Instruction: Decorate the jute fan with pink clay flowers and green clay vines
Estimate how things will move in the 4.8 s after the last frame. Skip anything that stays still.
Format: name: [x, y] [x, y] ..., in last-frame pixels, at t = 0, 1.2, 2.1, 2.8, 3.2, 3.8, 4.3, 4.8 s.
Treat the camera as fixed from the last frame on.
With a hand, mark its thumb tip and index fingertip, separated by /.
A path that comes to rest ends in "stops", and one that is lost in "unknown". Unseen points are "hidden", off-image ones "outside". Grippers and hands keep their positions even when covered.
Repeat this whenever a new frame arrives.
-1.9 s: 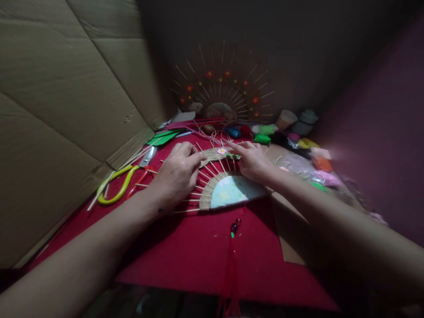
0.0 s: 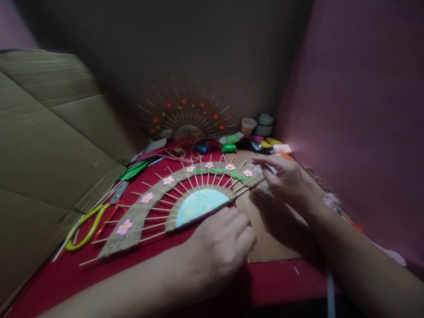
green clay in clear plastic bag: [273, 183] [273, 183] [273, 183] [273, 183] [273, 183] [274, 183] [239, 188] [234, 200]
left hand: [247, 236]/[243, 250] [259, 264]/[250, 260] [257, 263]/[250, 260] [256, 263]/[248, 260] [250, 254]/[248, 261] [252, 256]/[249, 261] [226, 196]/[226, 204] [229, 201]/[230, 202]
right hand: [263, 166]/[250, 161] [213, 176]/[199, 162] [209, 178]/[194, 164] [225, 163]/[211, 147] [284, 159]/[276, 153] [277, 183]/[266, 178] [242, 192]/[233, 186] [239, 202]/[229, 195]

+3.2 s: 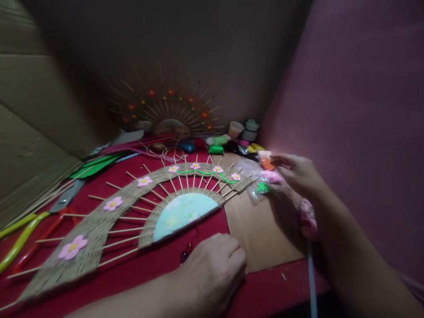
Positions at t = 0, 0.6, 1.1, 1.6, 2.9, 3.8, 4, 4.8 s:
green clay in clear plastic bag: [262, 188] [262, 189] [236, 194] [229, 207] [228, 199] [224, 204] [228, 210] [233, 209]
left hand: [241, 267]/[239, 275] [244, 269]/[240, 276] [221, 203]/[220, 212] [222, 209]/[223, 209] [217, 203]/[213, 214] [218, 210]/[224, 207] [220, 216]/[224, 216] [224, 216]/[228, 216]
right hand: [274, 166]/[265, 159] [264, 189]/[254, 183] [236, 198]/[227, 191] [233, 209]/[222, 202] [230, 208]/[227, 191] [226, 213]/[223, 199] [224, 218]/[222, 205] [226, 216]/[226, 206]

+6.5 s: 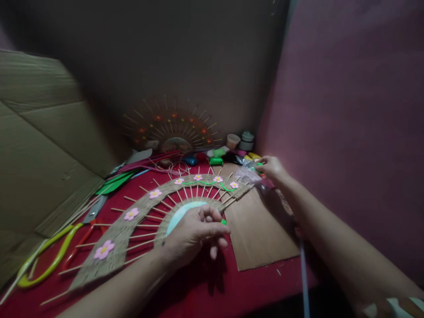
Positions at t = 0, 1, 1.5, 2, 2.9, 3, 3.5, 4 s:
green clay in clear plastic bag: [258, 165] [253, 176] stops
small piece of green clay: [224, 222] [224, 226] hidden hidden [253, 227] [254, 227] [252, 224] [250, 238]
left hand: [230, 228]/[222, 220] [223, 229]/[231, 224] [237, 248]/[241, 245] [239, 256]/[245, 239] [226, 232]/[232, 224] [225, 231]/[232, 225] stops
right hand: [253, 164]/[255, 162] [222, 227]/[216, 220] [225, 247]/[218, 233] [235, 241]/[231, 224] [248, 228]/[250, 227] [249, 228]/[249, 225] [254, 229]/[248, 220] [246, 255]/[247, 226]

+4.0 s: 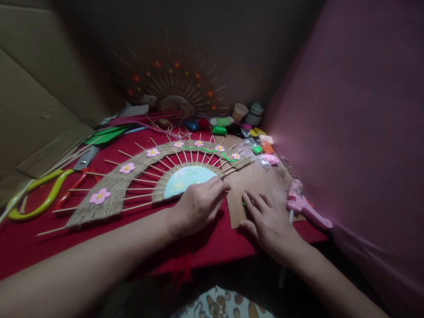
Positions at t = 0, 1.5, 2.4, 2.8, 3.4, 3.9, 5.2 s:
small piece of green clay: [244, 204] [241, 192] hidden hidden [242, 193] [242, 186] [237, 191]
right hand: [238, 218]/[243, 195] [229, 205]/[241, 174] [219, 237]/[228, 194] [218, 222]/[227, 185] [219, 236]/[223, 195] [219, 218]/[225, 183] [230, 219]/[240, 186]

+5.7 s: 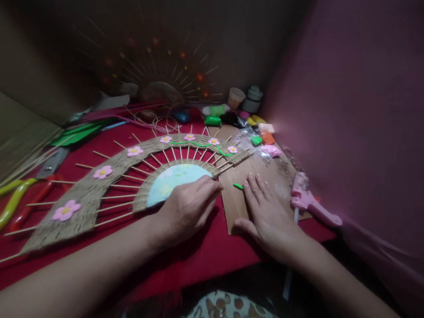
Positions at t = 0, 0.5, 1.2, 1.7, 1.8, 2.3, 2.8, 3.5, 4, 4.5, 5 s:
small piece of green clay: [239, 186] [241, 189] hidden hidden hidden hidden [245, 188] [250, 184] [254, 188] [252, 184] [240, 182]
left hand: [216, 197]/[223, 194] [217, 197]/[223, 195] [217, 197]/[223, 196] [217, 197]/[223, 196] [216, 196]/[222, 195] [215, 197]/[221, 194] [216, 198]/[223, 196] [222, 188]/[226, 184] [266, 220]/[251, 186] [257, 216]/[243, 179] [252, 206]/[236, 170]
right hand: [232, 223]/[243, 184] [233, 207]/[245, 172] [223, 210]/[236, 174] [227, 210]/[236, 174] [226, 211]/[234, 174] [229, 202]/[235, 167] [234, 211]/[250, 176] [239, 201]/[252, 162] [247, 218]/[254, 184] [247, 207]/[258, 174] [242, 203]/[243, 173]

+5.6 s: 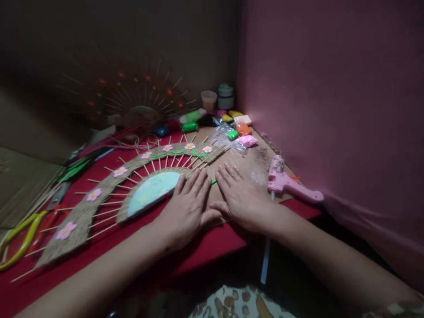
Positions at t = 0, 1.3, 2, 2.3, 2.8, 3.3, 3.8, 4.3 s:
small piece of green clay: [214, 182] [221, 188] [220, 177] [219, 181] [219, 186] [220, 181] [213, 184] [207, 186]
left hand: [222, 215]/[213, 182] [239, 247]/[228, 193] [222, 211]/[212, 175] [237, 221]/[225, 182] [228, 235]/[218, 192] [216, 208]/[208, 170] [242, 223]/[230, 182] [244, 226]/[231, 184]
right hand: [211, 208]/[217, 175] [215, 222]/[223, 183] [217, 202]/[228, 167] [216, 212]/[223, 177] [214, 216]/[224, 179] [223, 201]/[234, 164] [220, 209]/[230, 175] [220, 209]/[228, 176]

